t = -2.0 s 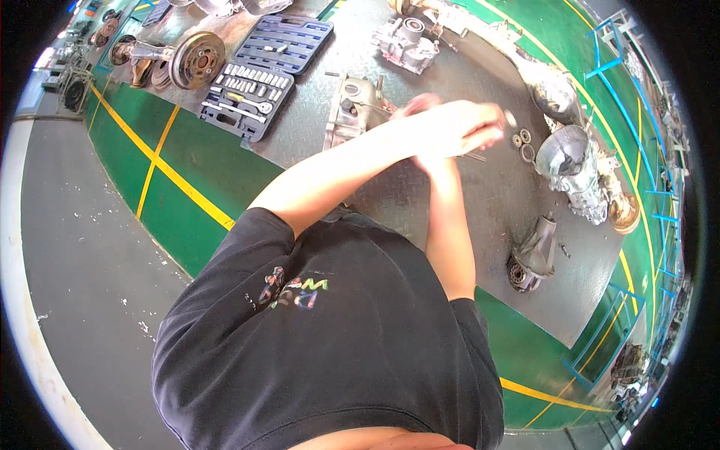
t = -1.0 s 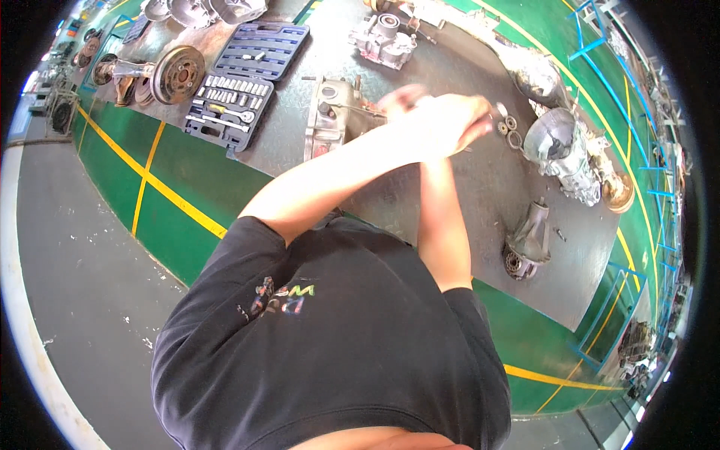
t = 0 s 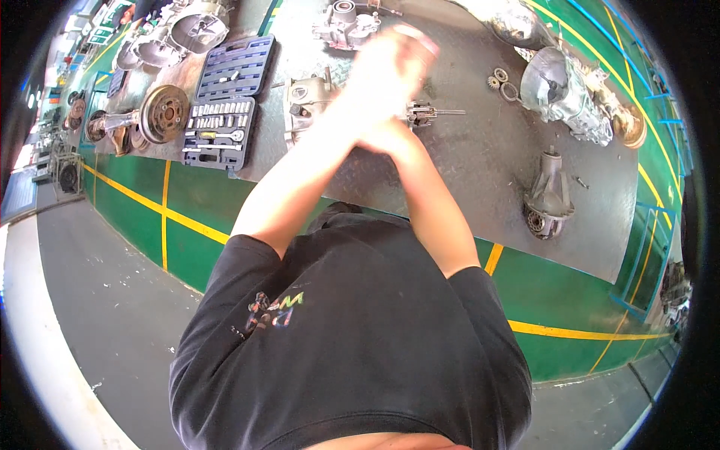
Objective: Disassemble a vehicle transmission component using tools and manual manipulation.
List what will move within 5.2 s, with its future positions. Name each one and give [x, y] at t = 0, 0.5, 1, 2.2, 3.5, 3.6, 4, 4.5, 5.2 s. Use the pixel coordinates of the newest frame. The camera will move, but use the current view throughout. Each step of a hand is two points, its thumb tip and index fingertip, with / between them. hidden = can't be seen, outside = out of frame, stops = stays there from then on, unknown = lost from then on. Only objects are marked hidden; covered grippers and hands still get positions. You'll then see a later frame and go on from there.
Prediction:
metal speed brace wrench: [407, 34] [417, 76] [430, 67] [488, 17] [192, 236] [190, 231] [165, 204] [162, 167] [379, 6]
left hand: [425, 68]/[424, 63] [428, 76]/[434, 68] [443, 88]/[439, 92] outside/[469, 5] [74, 311]/[97, 307] [73, 297]/[95, 295] [78, 247]/[99, 248] [75, 198]/[96, 202] outside
right hand: [378, 101]/[374, 100] [398, 105]/[400, 106] [379, 126]/[379, 117] [440, 28]/[445, 21] [401, 136]/[403, 130] [401, 134]/[404, 129] [399, 137]/[405, 133] [392, 140]/[405, 140] [384, 23]/[391, 25]

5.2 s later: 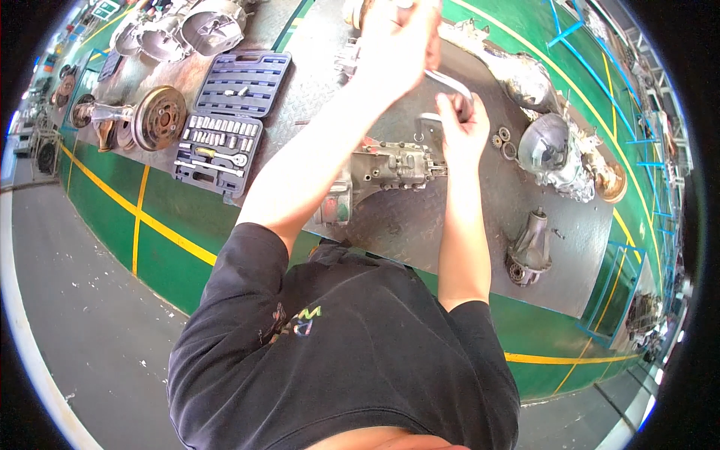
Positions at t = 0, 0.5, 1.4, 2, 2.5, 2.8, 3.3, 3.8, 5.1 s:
metal speed brace wrench: [454, 89] [452, 118] [471, 122] [453, 95] [467, 112] [478, 156] [479, 196] [476, 178] [482, 170]
left hand: outside/[429, 32] [470, 73]/[455, 94] [499, 85]/[480, 103] [434, 108]/[416, 77] [363, 180]/[367, 166] [355, 190]/[358, 182] [344, 190]/[345, 184] [521, 168]/[519, 150] [493, 131]/[498, 148]
right hand: [441, 96]/[447, 100] [448, 111]/[444, 130] [461, 111]/[459, 126] [452, 86]/[449, 101] [463, 95]/[462, 110] [475, 139]/[472, 156] [484, 177]/[477, 198] [460, 164]/[457, 181] [476, 169]/[478, 177]

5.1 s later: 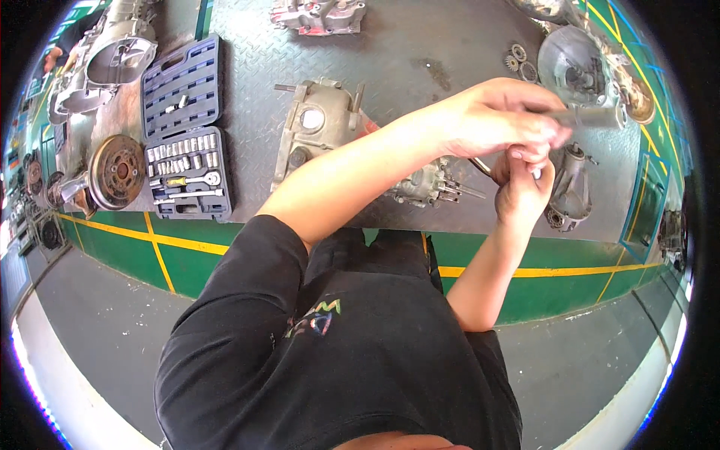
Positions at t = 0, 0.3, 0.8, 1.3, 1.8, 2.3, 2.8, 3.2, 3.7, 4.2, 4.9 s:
metal speed brace wrench: [526, 163] [531, 138] [540, 115] [521, 204] [517, 163] [471, 201] [515, 100] [507, 96] [476, 146] [476, 186] [493, 163]
left hand: [556, 128]/[559, 148] [539, 71]/[536, 104] [540, 143]/[523, 121] [539, 243]/[546, 231] [546, 224]/[531, 221] [541, 148]/[511, 170] [546, 130]/[522, 129] [558, 162]/[537, 145] [550, 125]/[527, 114] [555, 134]/[538, 128] [559, 164]/[548, 153]
right hand: [510, 142]/[514, 154] [509, 119]/[508, 131] [458, 47]/[453, 54] [467, 178]/[465, 164] [475, 131]/[473, 124] [428, 214]/[425, 203] [448, 133]/[453, 117] [437, 177]/[431, 164] [454, 112]/[456, 91] [439, 186]/[431, 167] [458, 182]/[440, 162]

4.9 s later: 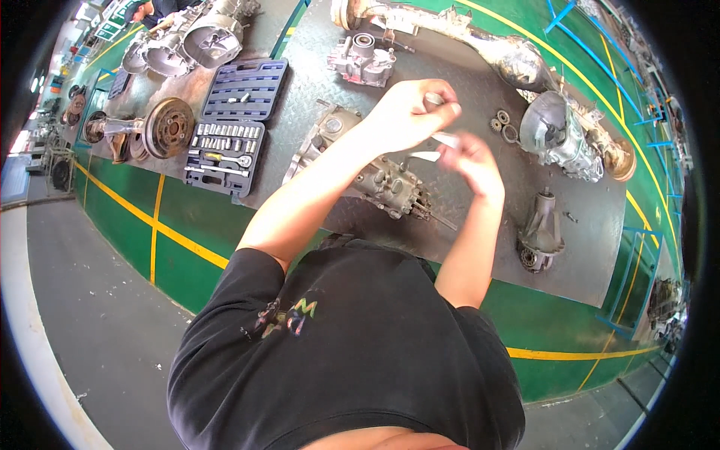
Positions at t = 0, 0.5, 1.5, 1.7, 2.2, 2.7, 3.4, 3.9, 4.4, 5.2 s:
metal speed brace wrench: [443, 141] [453, 102] [416, 148] [487, 123] [442, 146] [279, 187] [303, 192] [401, 156] [418, 162] [418, 167]
left hand: [471, 115]/[466, 114] [468, 118]/[466, 119] [444, 84]/[444, 91] [485, 130]/[477, 121] [449, 82]/[444, 84] [142, 94]/[174, 79] [206, 88]/[239, 80] [432, 81]/[430, 80] [480, 106]/[476, 102] [476, 122]/[469, 119]
right hand: [425, 169]/[416, 158] [404, 154]/[397, 143] [398, 173]/[399, 167] [439, 140]/[439, 135] [455, 169]/[441, 148] [402, 171]/[403, 165] [403, 171]/[406, 167] [412, 155]/[403, 138] [435, 144]/[424, 152] [433, 152]/[424, 158]

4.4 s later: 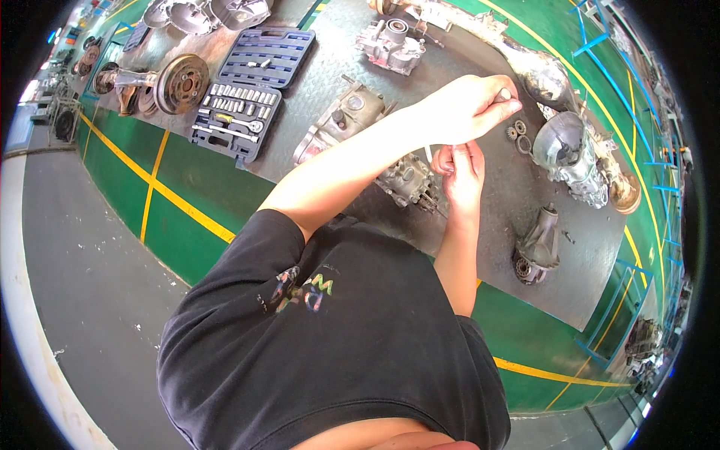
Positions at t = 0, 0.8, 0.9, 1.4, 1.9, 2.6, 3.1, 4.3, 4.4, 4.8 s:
metal speed brace wrench: [441, 152] [439, 157] [439, 156] [466, 160] [435, 152] [483, 107] [456, 145] [473, 111] [474, 108] [467, 101]
left hand: [513, 110]/[507, 106] [506, 124]/[499, 120] [504, 122]/[497, 121] [506, 138]/[497, 136] [498, 116]/[488, 120] [494, 113]/[476, 119] [516, 125]/[494, 126] [477, 88]/[477, 108] [476, 84]/[477, 105] [469, 76]/[467, 102]
right hand: [459, 138]/[447, 144] [456, 145]/[445, 150] [456, 144]/[446, 150] [463, 149]/[457, 157] [449, 138]/[440, 149] [444, 135]/[444, 126] [469, 132]/[471, 135] [465, 112]/[470, 118] [466, 110]/[470, 117] [467, 108]/[465, 114]

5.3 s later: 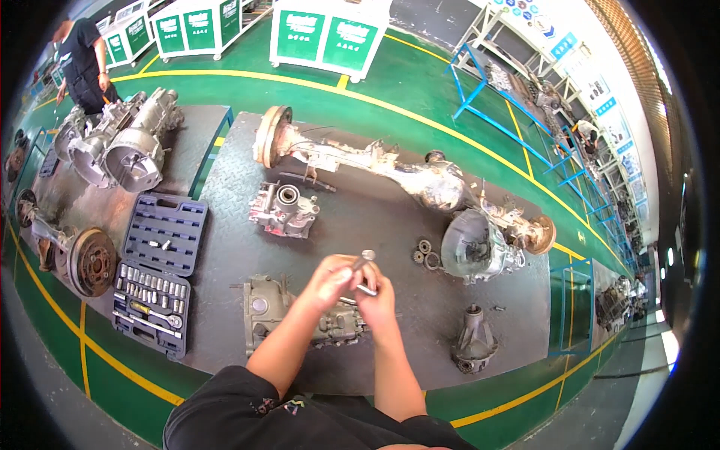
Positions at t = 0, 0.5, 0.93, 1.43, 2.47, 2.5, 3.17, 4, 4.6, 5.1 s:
metal speed brace wrench: [362, 283] [357, 275] [363, 262] [332, 257] [321, 319] [320, 320] [325, 341] [346, 324] [363, 324] [374, 314]
left hand: [352, 272]/[353, 286] [351, 244]/[351, 261] [380, 282]/[374, 281] [370, 267]/[357, 269] [359, 329]/[342, 330] [357, 328]/[341, 331] [330, 319]/[336, 316] [368, 349]/[368, 349] [365, 344]/[371, 339] [375, 349]/[373, 344]
right hand: [353, 287]/[352, 275] [354, 272]/[354, 274] [332, 235]/[334, 241] [338, 301]/[344, 294] [346, 341]/[351, 336] [346, 341]/[352, 336] [317, 358]/[316, 346] [310, 330]/[307, 320] [345, 330]/[337, 319] [324, 339]/[321, 325]

